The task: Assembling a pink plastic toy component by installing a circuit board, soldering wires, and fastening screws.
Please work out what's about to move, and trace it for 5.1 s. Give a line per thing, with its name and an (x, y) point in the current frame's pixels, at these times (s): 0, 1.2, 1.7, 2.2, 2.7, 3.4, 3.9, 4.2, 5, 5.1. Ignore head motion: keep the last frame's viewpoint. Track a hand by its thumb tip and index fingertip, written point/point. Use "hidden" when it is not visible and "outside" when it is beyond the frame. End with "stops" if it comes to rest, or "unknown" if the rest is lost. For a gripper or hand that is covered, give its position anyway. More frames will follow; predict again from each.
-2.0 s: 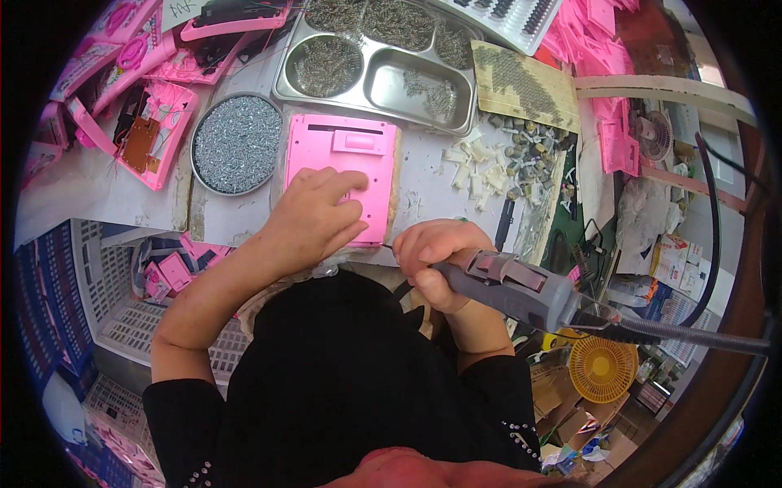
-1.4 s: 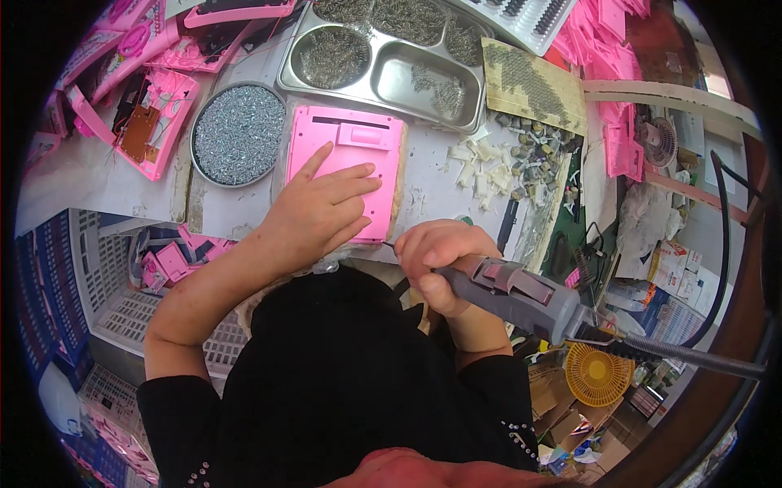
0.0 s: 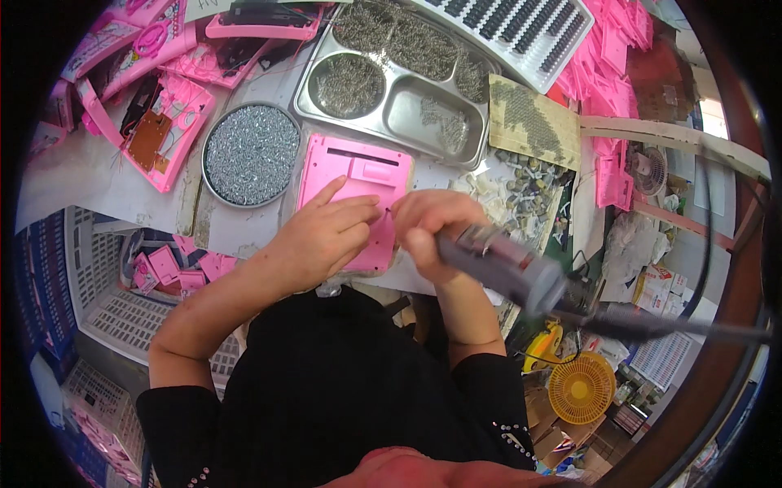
grey electric screwdriver: (501, 266) (522, 146) (423, 168) (475, 216) (445, 108) (447, 167) (420, 242) (381, 272) (405, 311) (402, 308)
closed pink toy casing: (352, 201) (347, 199) (336, 193) (326, 198) stops
left hand: (358, 247)/(359, 237) (357, 253)/(367, 242) (369, 255)/(387, 236) (321, 208)/(318, 200) (274, 160)/(271, 151) (305, 188)/(299, 177) (266, 167)/(261, 155) (272, 172)/(265, 164) (282, 254)/(291, 243) (258, 236)/(274, 223)
right hand: (400, 235)/(423, 230) (398, 146)/(422, 141) (306, 168)/(321, 151) (374, 261)/(375, 203) (342, 110)/(365, 89) (321, 209)/(350, 160) (306, 255)/(317, 225) (283, 256)/(290, 247) (296, 308)/(308, 294) (295, 304)/(308, 292)

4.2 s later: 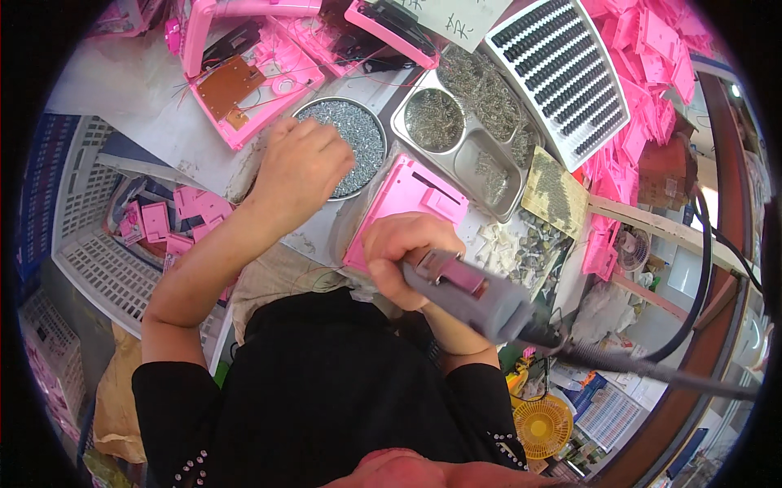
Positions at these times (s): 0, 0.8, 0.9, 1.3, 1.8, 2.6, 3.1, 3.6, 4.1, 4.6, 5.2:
grey electric screwdriver: (464, 290) (485, 318) (472, 318) (434, 310) (534, 301) (499, 290) (543, 261) (546, 249) (594, 205) (610, 212) (631, 168)
closed pink toy casing: (406, 207) (406, 207) (406, 207) (426, 225) (415, 231) (412, 230) (424, 237) (420, 236) (187, 239) (191, 275) (274, 321)
left hand: (344, 172)/(342, 163) (334, 252)/(350, 245) (317, 229)/(342, 222) (401, 226)/(421, 216) (389, 233)/(410, 220) (382, 228)/(409, 218) (420, 210)/(440, 188) (421, 204)/(438, 181) (154, 224)/(141, 207) (166, 264)/(149, 256) (244, 296)/(229, 286)
right hand: (370, 258)/(387, 252) (383, 307)/(398, 297) (368, 303)/(387, 295) (346, 288)/(365, 284) (486, 264)/(498, 257) (451, 273)/(467, 267) (516, 250)/(524, 240) (520, 231)/(535, 223) (571, 199)/(593, 189) (582, 232)/(626, 229) (302, 282)/(291, 233)

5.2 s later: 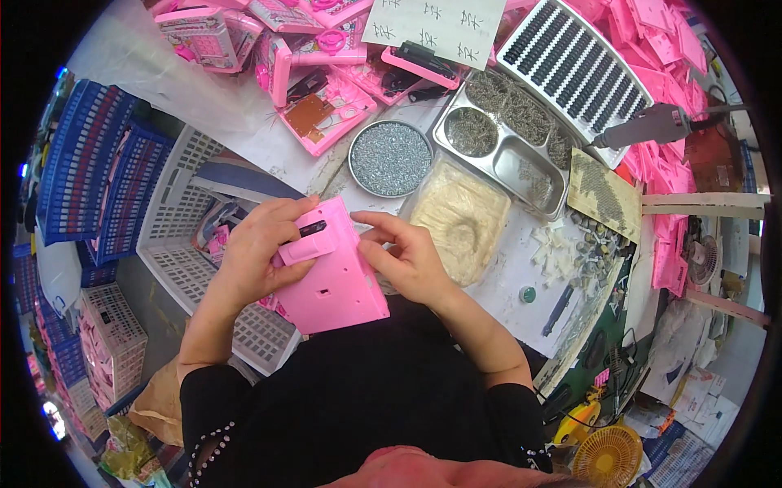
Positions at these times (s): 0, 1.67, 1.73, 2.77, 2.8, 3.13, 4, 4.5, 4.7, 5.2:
open pink toy casing with circuit board: hidden hidden hidden (476, 180) (475, 193) (469, 212) (458, 227) stops
left hand: (309, 257)/(297, 234) (347, 151)/(337, 144) (363, 77)/(353, 70) (400, 131)/(413, 107) (402, 183)/(417, 173) (436, 298)/(451, 287) (423, 273)/(432, 263) (421, 269)/(432, 260) (389, 254)/(398, 245) (405, 282)/(409, 269)
right hand: (359, 251)/(355, 215) (385, 276)/(371, 246) (385, 278)/(370, 247) (488, 204)/(454, 170) (490, 213)/(459, 173) (463, 255)/(458, 230) (487, 237)/(504, 236) (436, 282)/(436, 256) (432, 278)/(435, 249) (410, 276)/(419, 263)

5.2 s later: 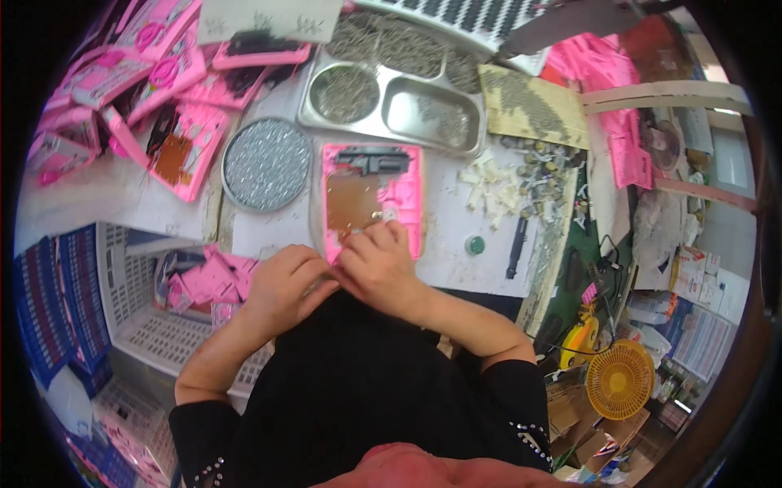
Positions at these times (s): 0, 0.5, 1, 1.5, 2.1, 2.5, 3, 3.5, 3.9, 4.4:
small white plastic piece: hidden hidden hidden hidden (483, 198) (493, 220) (490, 220) (493, 229) (491, 198) (425, 101)
small metal spring: hidden hidden hidden hidden hidden hidden hidden hidden (448, 120) (421, 96)
left hand: (333, 287)/(330, 273) (327, 269)/(326, 259) (323, 271)/(323, 260) (323, 266)/(323, 256) (354, 183)/(354, 171) (425, 115)/(426, 111) (441, 111)/(437, 104) (445, 115)/(442, 109) (440, 119)/(442, 109) (421, 88)/(414, 99)
right hand: (338, 275)/(340, 260) (521, 60)/(525, 52) (555, 85)/(562, 76) (386, 249)/(395, 240) (477, 204)/(483, 201) (486, 226)/(496, 219) (472, 218)/(489, 217) (477, 227)/(493, 228) (483, 204)/(489, 199) (427, 103)/(434, 107)

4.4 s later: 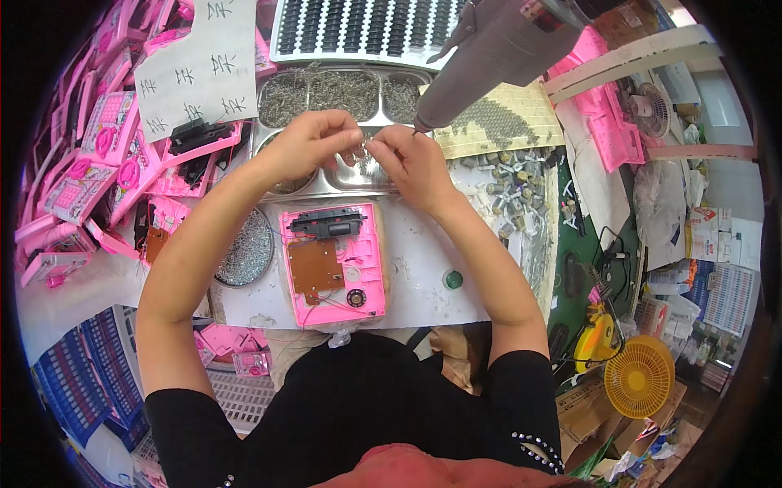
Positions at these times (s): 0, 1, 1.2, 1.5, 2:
small white plastic piece: (368, 145) (365, 146) (368, 148) (363, 151) (353, 155)
small metal spring: (362, 143) (357, 141) (359, 141) (354, 145) (347, 152)
left hand: (358, 135)/(357, 146) (350, 146)/(352, 132) stops
right hand: (370, 148)/(380, 148) (365, 150)/(374, 157) (367, 154)/(377, 151) (361, 164)/(369, 160) (357, 163)/(366, 158)

